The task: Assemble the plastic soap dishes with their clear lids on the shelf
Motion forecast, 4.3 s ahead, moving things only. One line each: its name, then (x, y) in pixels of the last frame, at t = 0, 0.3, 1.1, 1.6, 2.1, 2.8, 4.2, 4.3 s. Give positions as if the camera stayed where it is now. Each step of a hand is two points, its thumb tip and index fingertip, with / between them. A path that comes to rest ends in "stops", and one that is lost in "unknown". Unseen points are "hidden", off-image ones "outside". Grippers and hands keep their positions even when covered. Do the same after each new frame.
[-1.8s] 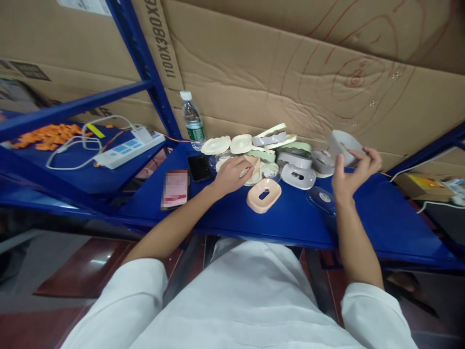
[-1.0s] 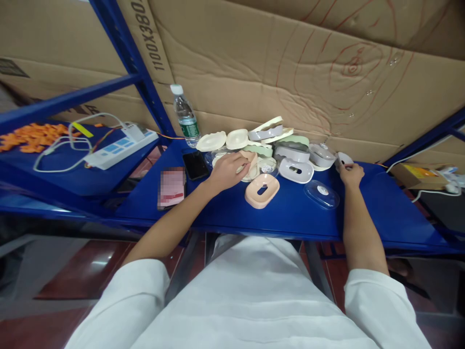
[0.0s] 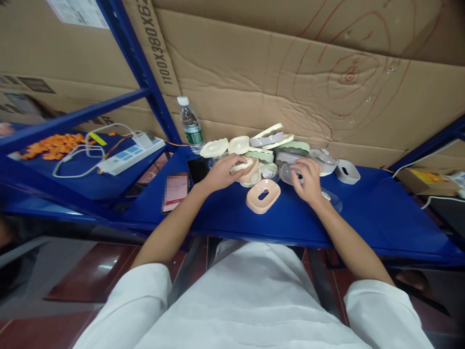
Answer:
pink slotted soap dish: (263, 196) (261, 195) (267, 193) (272, 189) (271, 188) (269, 192) (260, 203) (263, 205)
cream soap dish base: (241, 167) (237, 161) (235, 203) (261, 218) (264, 213) (263, 210) (260, 216) (263, 218)
left hand: (244, 171)/(245, 166) (242, 165)/(236, 161) (243, 219)/(250, 208) (250, 232)/(259, 226) (254, 224)/(260, 206) (254, 222)/(260, 199) (248, 218)/(253, 207) (249, 219)/(254, 209)
right hand: (293, 172)/(290, 169) (262, 207)/(253, 201) (264, 203)/(255, 196) (268, 198)/(261, 196) (271, 198)/(265, 194) (282, 214)/(275, 196) (274, 223)/(267, 208) (275, 223)/(268, 208)

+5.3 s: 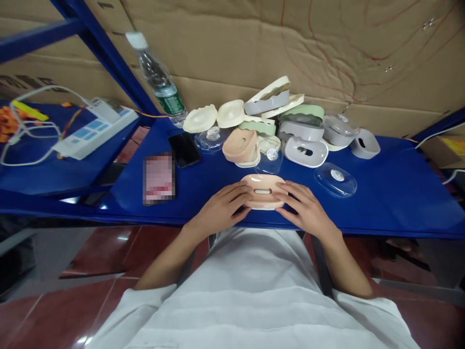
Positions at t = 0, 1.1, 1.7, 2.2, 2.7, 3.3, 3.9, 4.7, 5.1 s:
pink slotted soap dish: (262, 191) (248, 198) (237, 201) (251, 203) (251, 200) (257, 204) (368, 172) stops
clear plastic lid: (270, 158) (268, 162) (284, 179) (262, 181) (252, 196) (259, 199) (371, 169) stops
lavender slotted soap dish: (306, 151) (306, 151) (306, 151) (306, 151) (306, 151) (306, 151) (306, 151) (300, 152) (288, 165)
left hand: (246, 207)/(255, 199) (247, 213)/(242, 201) (228, 216)/(238, 203) (244, 223)/(244, 184) (240, 216)/(247, 190) (240, 217)/(246, 185) (242, 211)/(248, 199) (241, 209)/(248, 196) (257, 183)/(257, 162)
right hand: (277, 208)/(270, 196) (268, 178)/(263, 162) (285, 196)/(285, 174) (276, 205)/(271, 185) (263, 219)/(254, 200) (273, 219)/(263, 201) (369, 181)/(379, 169) (300, 168)/(292, 162) (288, 177)/(284, 169)

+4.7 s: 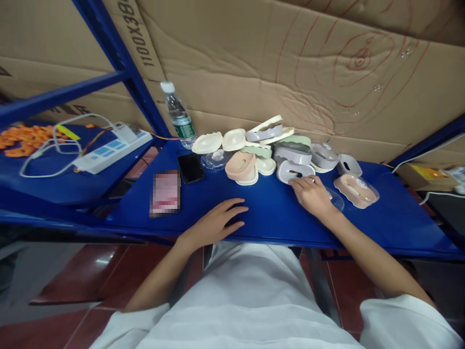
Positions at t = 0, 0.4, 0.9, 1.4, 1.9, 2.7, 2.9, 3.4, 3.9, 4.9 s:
lavender slotted soap dish: (295, 174) (286, 185) (287, 187) (267, 206) (257, 210) (259, 215) (253, 215) (253, 215) (260, 214) (324, 202)
cream soap dish base: (247, 179) (250, 176) (251, 213) (254, 219) hidden hidden hidden hidden hidden hidden
clear plastic lid: (333, 200) (333, 200) (333, 200) (333, 200) (333, 200) (264, 207) (255, 210) (255, 211) (261, 209) (325, 199)
left hand: (242, 223)/(249, 211) (258, 200)/(258, 180) (240, 228)/(241, 226) (242, 222)/(249, 207) (242, 224)/(249, 216) (244, 228)/(248, 202) (244, 229)/(247, 200) (243, 227)/(248, 203) (243, 224)/(247, 201) (244, 226)/(249, 216)
right hand: (295, 187)/(289, 182) (285, 195)/(281, 188) (284, 200)/(280, 192) (272, 223)/(264, 215) (292, 212)/(289, 198) (274, 221)/(269, 202) (259, 224)/(254, 205) (256, 229)/(250, 209) (262, 223)/(256, 207) (327, 208)/(324, 188)

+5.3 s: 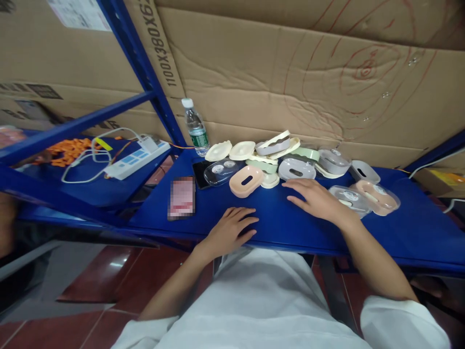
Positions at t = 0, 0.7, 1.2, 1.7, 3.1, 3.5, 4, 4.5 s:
pink slotted soap dish: (246, 180) (246, 179) (295, 209) (295, 202) (267, 221) (264, 221) (259, 217) (254, 220)
cream soap dish base: (242, 150) (245, 148) (245, 205) (260, 230) hidden hidden hidden hidden
clear plastic lid: (219, 173) (219, 173) (219, 173) (219, 173) (219, 173) (219, 173) (219, 173) (219, 190)
left hand: (254, 230)/(258, 221) (241, 163)/(243, 153) (224, 214)/(231, 214) (243, 245)/(249, 239) (254, 239)/(259, 225) (254, 241)/(260, 231) (249, 233)/(254, 226) (246, 235)/(252, 226)
right hand: (289, 198)/(281, 186) (254, 198)/(243, 185) (297, 225)/(288, 216) (297, 217)/(290, 205) (279, 239)/(265, 229) (276, 240)/(265, 229) (275, 191)/(262, 188) (227, 203)/(215, 183)

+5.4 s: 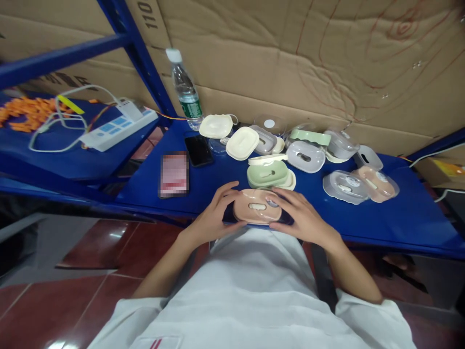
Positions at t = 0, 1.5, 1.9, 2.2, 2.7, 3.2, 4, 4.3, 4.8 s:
pink slotted soap dish: (257, 207) hidden (404, 192) stops
clear plastic lid: (262, 205) hidden (406, 188) stops
green slotted soap dish: (267, 174) (267, 174) (267, 174) (267, 174) (261, 173) (266, 200) (267, 200) (267, 199) (269, 204)
cream soap dish base: (287, 181) (287, 181) (287, 181) (287, 181) (277, 194) hidden hidden hidden hidden
clear plastic lid: (341, 142) (341, 142) (341, 142) (341, 142) (341, 142) (341, 142) (341, 142) (341, 142) (272, 200)
lavender slotted soap dish: (305, 157) (305, 157) (305, 157) (305, 157) (305, 157) (305, 157) (305, 156) (303, 157) (308, 171)
left hand: (244, 222)/(243, 195) (243, 215)/(248, 195) (244, 215)/(251, 199) (256, 197)/(260, 182) (250, 185)/(252, 178) (256, 220)/(257, 208) (255, 218)/(260, 211) (255, 218)/(260, 211) (255, 220)/(257, 193)

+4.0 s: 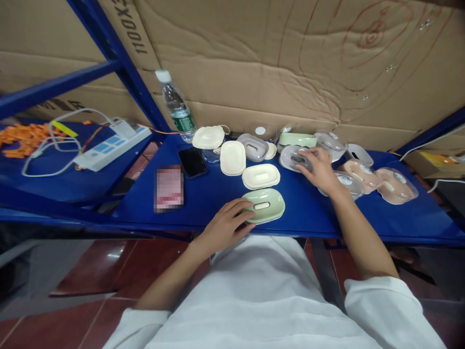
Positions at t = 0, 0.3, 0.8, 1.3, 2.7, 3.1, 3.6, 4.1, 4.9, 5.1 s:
green slotted soap dish: (262, 206) (262, 204) (265, 209) (263, 207) (381, 209) stops
clear plastic lid: (331, 144) (331, 144) (268, 205) (266, 204) (385, 206) stops
lavender slotted soap dish: (296, 159) (294, 161) (300, 174) (300, 174) (300, 174) (292, 178) (258, 196) (263, 198) (261, 198) (259, 200)
cream soap dish base: (261, 175) (261, 175) (261, 175) (261, 175) (260, 175) (263, 198) (260, 210) hidden hidden hidden
cream soap dish base: (232, 158) (232, 158) (232, 158) (232, 158) (232, 158) (232, 158) (232, 158) (233, 158) (232, 176) (232, 176)
lavender slotted soap dish: (253, 146) (253, 146) (253, 146) (253, 146) (253, 146) (253, 146) (253, 146) (253, 146) (255, 152) (274, 169)
left hand: (252, 225)/(256, 218) (252, 225)/(256, 218) (252, 227)/(252, 200) (249, 222)/(252, 200) (258, 206)/(258, 185) (249, 211)/(252, 202) (250, 212)/(254, 199) (234, 182)/(238, 171) (250, 216)/(255, 204) (249, 217)/(254, 206)
right hand: (297, 165)/(298, 153) (296, 163)/(293, 153) (279, 226)/(271, 209) (273, 226)/(265, 210) (323, 208)/(324, 189) (298, 190)/(292, 183) (268, 217)/(254, 206) (274, 216)/(266, 203) (264, 164)/(262, 164) (298, 164)/(296, 169)

